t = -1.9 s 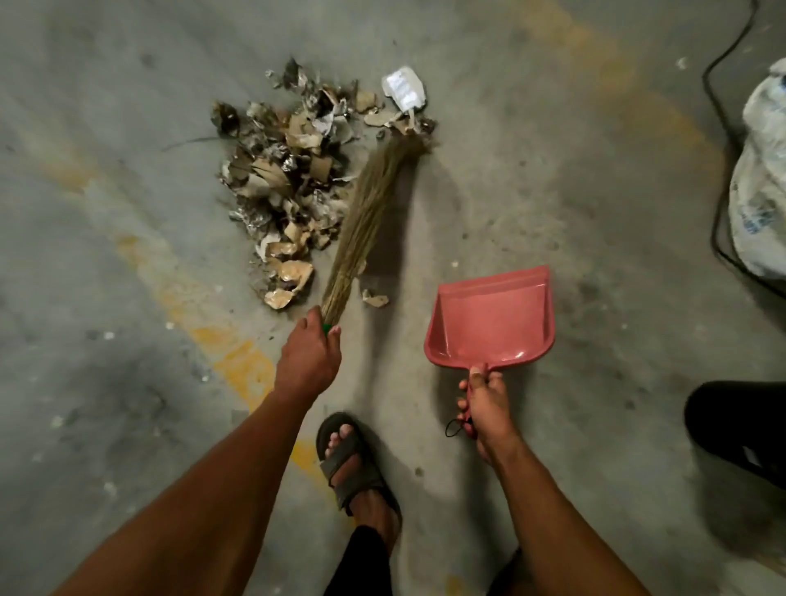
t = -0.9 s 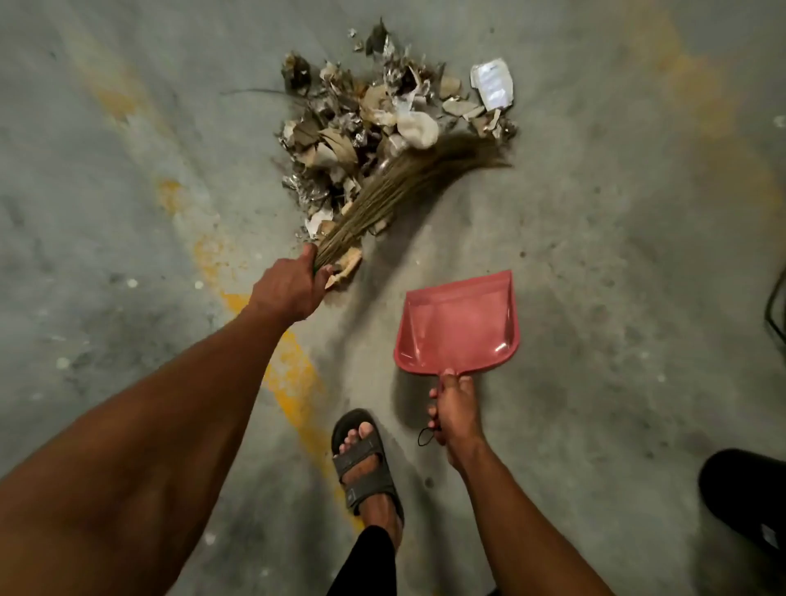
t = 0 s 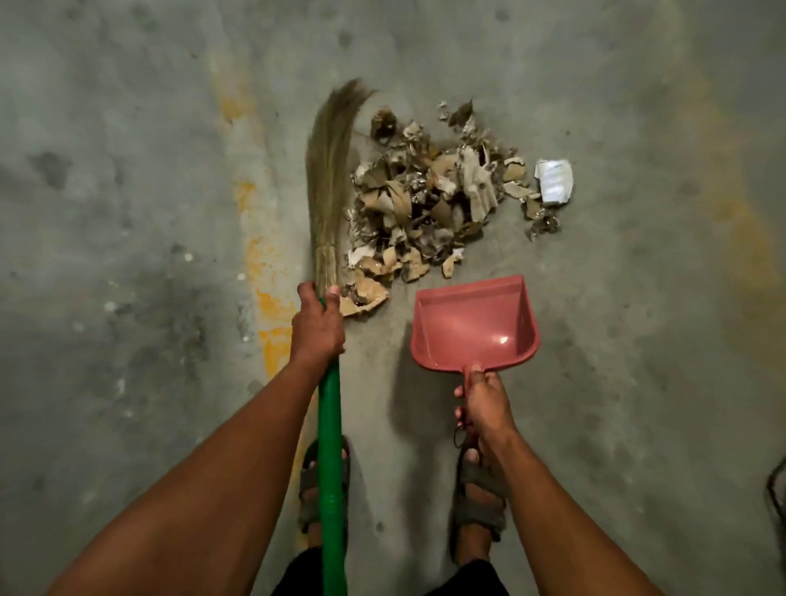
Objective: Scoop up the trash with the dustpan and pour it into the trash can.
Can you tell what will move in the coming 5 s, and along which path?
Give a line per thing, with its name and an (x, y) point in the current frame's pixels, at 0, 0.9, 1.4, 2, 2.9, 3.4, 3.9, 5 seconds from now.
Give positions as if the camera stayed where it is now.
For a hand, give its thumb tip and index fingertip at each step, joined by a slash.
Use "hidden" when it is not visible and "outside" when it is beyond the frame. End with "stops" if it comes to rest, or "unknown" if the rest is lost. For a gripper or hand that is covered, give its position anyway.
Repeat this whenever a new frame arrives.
grass broom with green handle: (325, 264) (427, 307) (407, 266) (321, 262) (379, 278) (357, 239) (419, 268) outside
red plastic dustpan: (474, 327) (530, 317) (477, 324) (418, 313) (426, 295) (437, 296) (498, 340) outside
pile of cardboard and paper scraps: (430, 197) (442, 200) (455, 188) (425, 205) (445, 205) (450, 194) stops
bunch of cardboard, foil and paper scraps: hidden hidden hidden hidden (425, 267) (440, 276) (508, 315) outside
left hand: (333, 284)/(322, 286) (449, 324)/(442, 333) (416, 288)/(409, 286) (324, 275)/(324, 281) (371, 304)/(369, 295) (353, 261)/(351, 254) (409, 300)/(407, 293) outside
right hand: (474, 364)/(465, 381) (538, 352)/(533, 371) (493, 357)/(486, 376) (429, 337)/(422, 357) (438, 307)/(428, 315) (455, 333)/(439, 337) (516, 393)/(493, 395) outside

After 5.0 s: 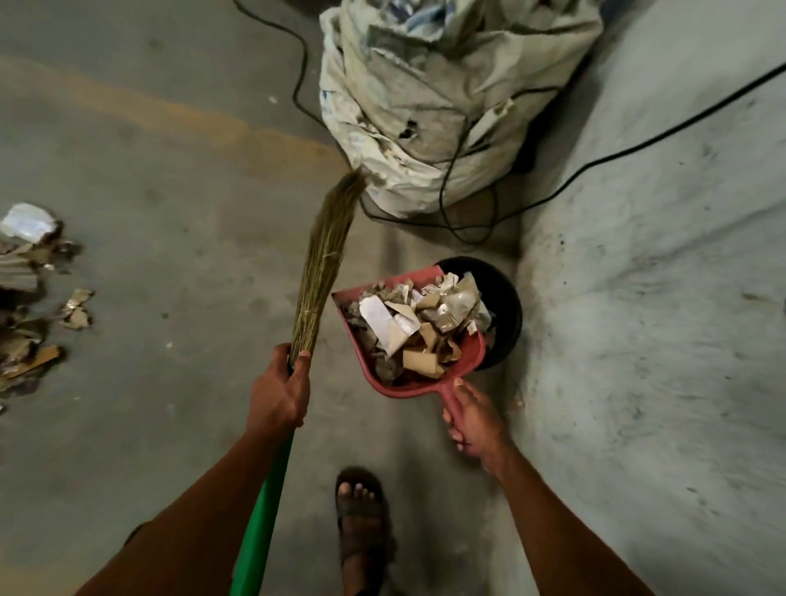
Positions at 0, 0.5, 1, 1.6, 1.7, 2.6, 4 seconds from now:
grass broom with green handle: (307, 320) (372, 324) (388, 316) (389, 319) (390, 319) (374, 318) (395, 339)
red plastic dustpan: (411, 347) (428, 340) (446, 336) (446, 325) (448, 324) (453, 327) (532, 324)
bunch of cardboard, foil and paper scraps: (415, 322) (449, 317) (462, 304) (480, 313) (485, 314) (438, 324) (438, 324)
left hand: (305, 351)/(302, 347) (368, 350)/(364, 348) (382, 336)/(380, 335) (380, 340)/(381, 340) (380, 341)/(382, 341) (362, 341)/(364, 341) (385, 361)/(382, 355)
right hand: (456, 381)/(439, 390) (495, 367)/(472, 383) (506, 371)/(483, 388) (515, 364)/(488, 383) (514, 366)/(489, 383) (491, 391)/(464, 401) (517, 362)/(521, 368)

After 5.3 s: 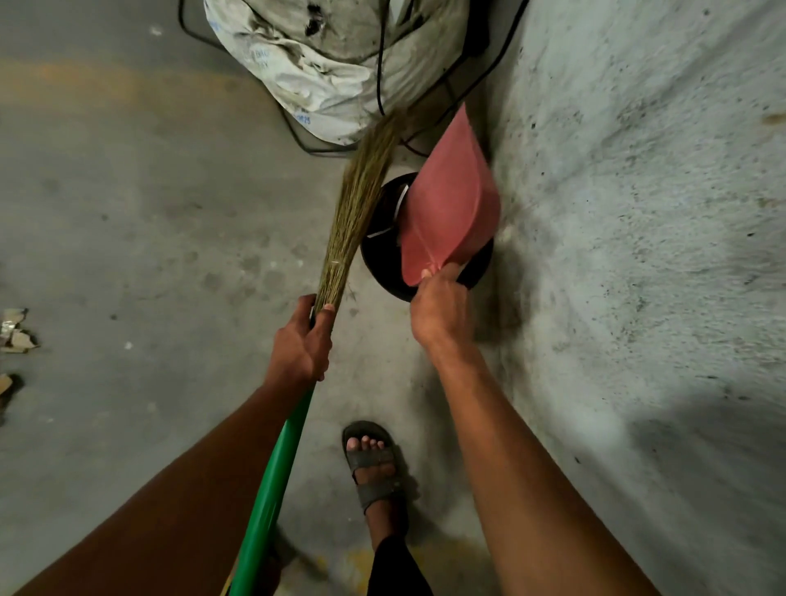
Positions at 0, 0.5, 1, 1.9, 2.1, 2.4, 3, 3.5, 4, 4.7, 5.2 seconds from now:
grass broom with green handle: (333, 276) (307, 294) (336, 298) (91, 402) (128, 374) (66, 421) outside outside outside outside outside
red plastic dustpan: (450, 206) (440, 220) (461, 219) (161, 266) (165, 279) (149, 303) (25, 341) outside outside outside outside
left hand: (329, 303)/(328, 298) (305, 319)/(304, 311) (328, 336)/(318, 321) (112, 434)/(90, 427) (145, 413)/(125, 395) (89, 456)/(70, 448) (5, 489)/outside outside outside outside outside
right hand: (431, 271)/(450, 273) (437, 299)/(460, 281) (426, 316)/(441, 323) (184, 354)/(208, 354) (178, 356)/(207, 354) (162, 374)/(192, 370) (61, 400)/(95, 401) outside/(11, 466) outside/(4, 471) (18, 427)/(35, 442) (15, 424)/(22, 438)

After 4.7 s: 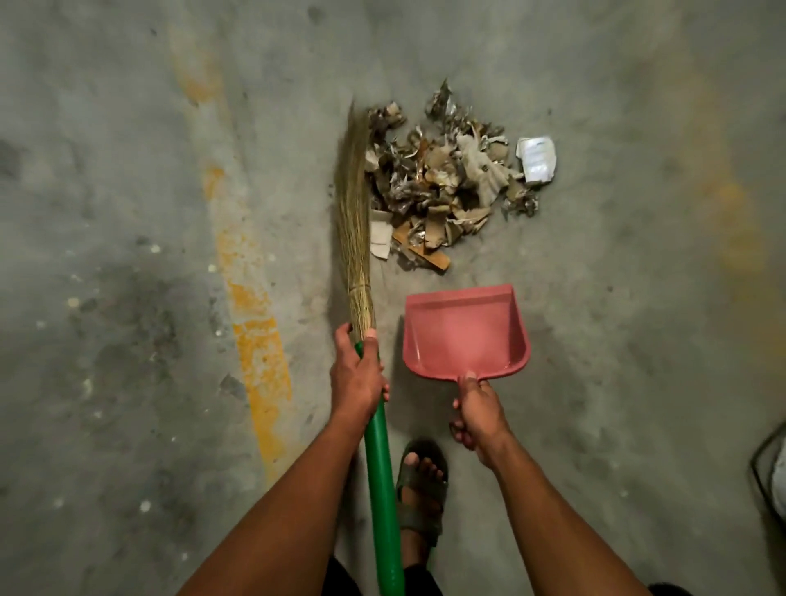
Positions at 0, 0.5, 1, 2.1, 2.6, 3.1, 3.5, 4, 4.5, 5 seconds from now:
grass broom with green handle: (360, 301) (382, 211) (424, 133) (417, 182) (419, 170) (376, 206) (366, 228) (447, 289) (397, 221) (350, 241)
red plastic dustpan: (464, 334) (452, 315) (435, 280) (457, 250) (487, 285) (497, 299) (487, 318) (472, 335) (468, 343) (540, 354)
pile of cardboard and paper scraps: (436, 182) (387, 173) stops
bunch of torn cardboard and paper scraps: hidden hidden hidden (466, 187) (507, 233) (515, 259) (501, 285) (485, 310) (475, 324) (563, 348)
left hand: (368, 330)/(356, 321) (386, 230)/(377, 223) (421, 148)/(409, 141) (409, 199)/(405, 189) (415, 196)/(403, 181) (376, 237)/(365, 228) (364, 259)/(353, 246) (426, 318)/(424, 289) (390, 249)/(376, 230) (346, 275)/(336, 268)
right hand: (471, 373)/(461, 392) (459, 349)/(452, 365) (434, 304)/(421, 327) (463, 269)/(450, 279) (500, 309)/(481, 320) (507, 322)/(492, 339) (499, 346)/(483, 359) (478, 359)/(459, 369) (481, 375)/(460, 383) (545, 401)/(518, 406)

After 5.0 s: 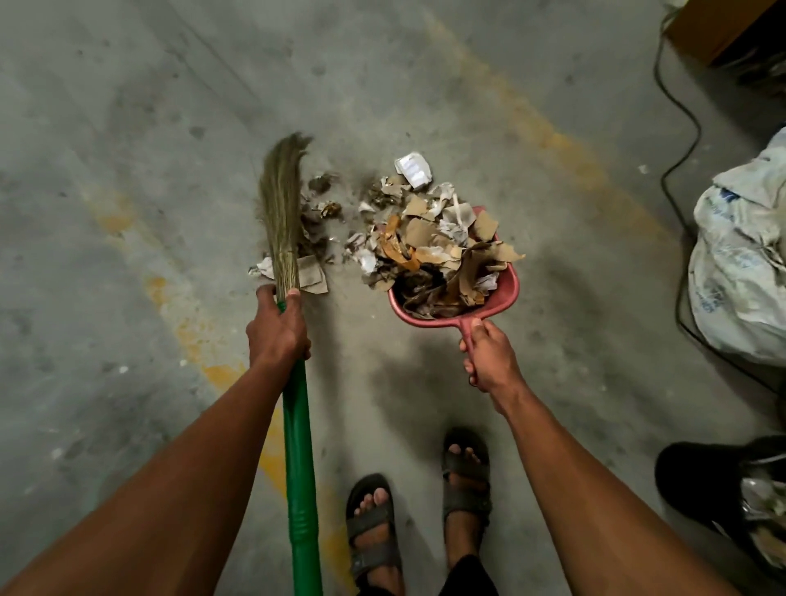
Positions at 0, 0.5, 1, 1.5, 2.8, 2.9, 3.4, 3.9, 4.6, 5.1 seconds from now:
grass broom with green handle: (286, 264) (421, 324) (649, 435) outside (774, 528) (772, 525) (751, 515) (757, 524) (778, 530) (775, 531)
red plastic dustpan: (458, 289) (583, 340) outside outside outside outside outside outside outside outside
bunch of torn cardboard and paper scraps: (436, 252) (605, 309) outside outside outside outside outside stops
left hand: (293, 289)/(284, 290) (423, 351)/(411, 345) (645, 463)/(626, 447) outside/(766, 530) (744, 552)/(739, 513) (740, 547)/(737, 506) (725, 536)/(720, 496) (729, 545)/(726, 506) (748, 554)/(743, 513) (742, 557)/(738, 519)
right hand: (477, 320)/(463, 333) (596, 381)/(578, 390) outside outside outside outside outside outside outside outside

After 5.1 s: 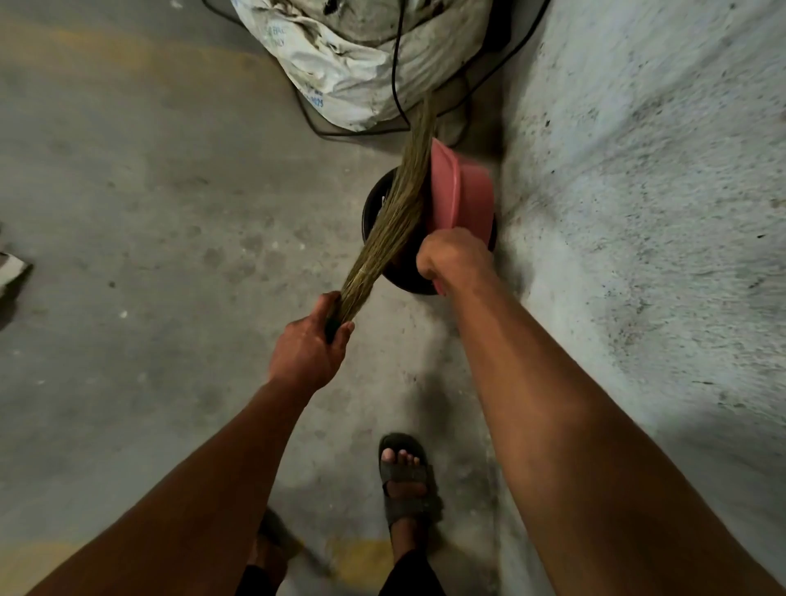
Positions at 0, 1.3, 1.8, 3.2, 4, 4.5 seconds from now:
grass broom with green handle: (362, 276) (335, 267) (336, 264) (343, 269) (334, 267) (325, 269)
red plastic dustpan: (461, 197) (477, 183) (462, 202) (450, 203) (480, 203) (425, 209)
left hand: (350, 320)/(338, 291) (332, 302)/(317, 279) (332, 295)/(317, 270) (339, 299)/(324, 277) (334, 297)/(318, 275) (324, 299)/(311, 279)
right hand: (426, 281)/(442, 276) (465, 261)/(491, 250) (447, 287)/(472, 262) (426, 264)/(442, 281) (446, 286)/(463, 299) (403, 281)/(434, 277)

